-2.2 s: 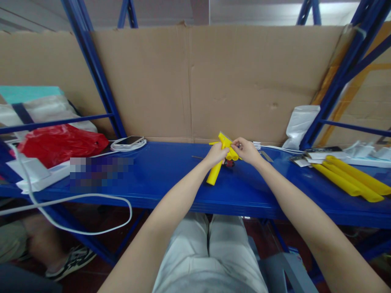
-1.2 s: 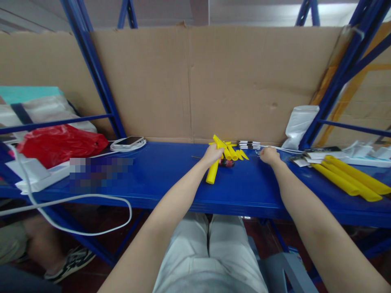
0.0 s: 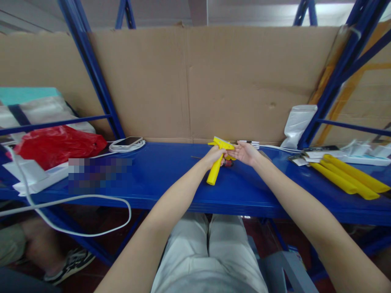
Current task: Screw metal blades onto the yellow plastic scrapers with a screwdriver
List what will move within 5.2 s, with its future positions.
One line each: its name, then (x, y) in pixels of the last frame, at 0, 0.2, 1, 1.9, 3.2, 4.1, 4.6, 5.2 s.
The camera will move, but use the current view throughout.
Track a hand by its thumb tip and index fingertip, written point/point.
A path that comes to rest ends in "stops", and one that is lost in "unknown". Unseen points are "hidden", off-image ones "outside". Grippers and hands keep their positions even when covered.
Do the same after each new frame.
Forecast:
yellow plastic scraper: (217, 160) (215, 160) (203, 154) (192, 150) (199, 154) (195, 150) stops
red and black screwdriver: (226, 162) (226, 162) (226, 162) (226, 162) (226, 162) (226, 162) (226, 162) (209, 163)
left hand: (227, 154)/(227, 151) (222, 151)/(221, 149) (205, 146)/(203, 142) (186, 143)/(185, 140) (199, 146)/(193, 140) (189, 143)/(179, 141) stops
right hand: (236, 142)/(230, 144) (231, 147)/(229, 149) (225, 158)/(219, 159) (205, 161)/(202, 158) unknown

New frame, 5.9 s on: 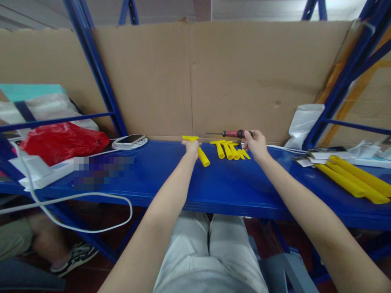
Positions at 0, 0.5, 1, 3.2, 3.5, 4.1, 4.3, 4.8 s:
yellow plastic scraper: (200, 151) (207, 154) (207, 155) (206, 154) stops
red and black screwdriver: (233, 133) (238, 131) (237, 133) (239, 135) stops
left hand: (199, 143)/(190, 137) (215, 148)/(209, 137) (213, 150)/(208, 139) (213, 149)/(210, 136) stops
right hand: (242, 129)/(245, 134) (249, 123)/(254, 131) (247, 125)/(251, 133) (252, 125)/(255, 131) (253, 123)/(255, 131) (257, 122)/(258, 132) stops

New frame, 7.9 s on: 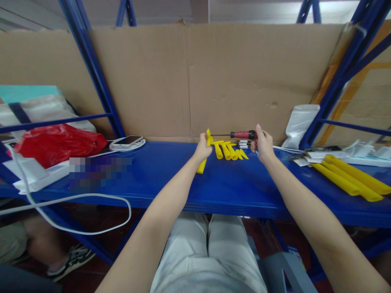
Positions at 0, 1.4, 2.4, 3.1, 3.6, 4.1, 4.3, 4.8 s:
red and black screwdriver: (239, 134) (241, 143) (216, 165) stops
right hand: (254, 122)/(255, 132) (254, 128)/(257, 136) (222, 157)/(223, 159) unknown

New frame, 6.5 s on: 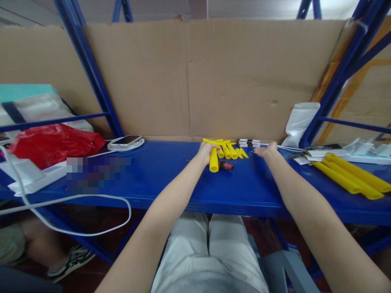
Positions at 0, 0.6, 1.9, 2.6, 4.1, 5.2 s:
yellow plastic scraper: (214, 155) (212, 150) (211, 150) (217, 151) (218, 149) (240, 141)
thin metal blade: hidden (240, 140) (266, 155) hidden hidden hidden
left hand: (218, 147)/(215, 138) (221, 155)/(233, 150) (218, 152)/(230, 146) (219, 153)/(232, 141) (217, 151)/(229, 135) (236, 161)/(243, 150)
right hand: (262, 136)/(254, 137) (241, 136)/(239, 141) (266, 152)/(268, 151) (233, 143)/(226, 141) (237, 141)/(232, 142) (246, 128)/(250, 120)

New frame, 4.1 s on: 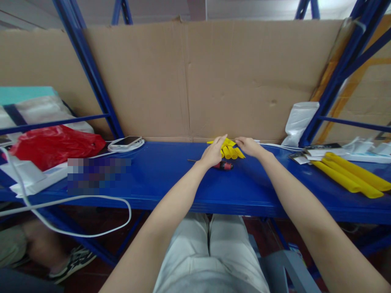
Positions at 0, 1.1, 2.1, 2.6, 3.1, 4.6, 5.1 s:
yellow plastic scraper: (218, 149) (240, 141) (215, 148) stops
left hand: (217, 151)/(229, 135) (236, 161)/(243, 150) (217, 151)/(217, 148) (215, 151)/(217, 148) (215, 151)/(219, 150) (217, 153)/(219, 152) (215, 149)/(219, 149)
right hand: (237, 141)/(232, 142) (246, 128)/(249, 119) (227, 156)/(221, 153) (226, 156)/(221, 152) (228, 155)/(223, 150) (238, 157)/(228, 153) (274, 142)/(270, 139)

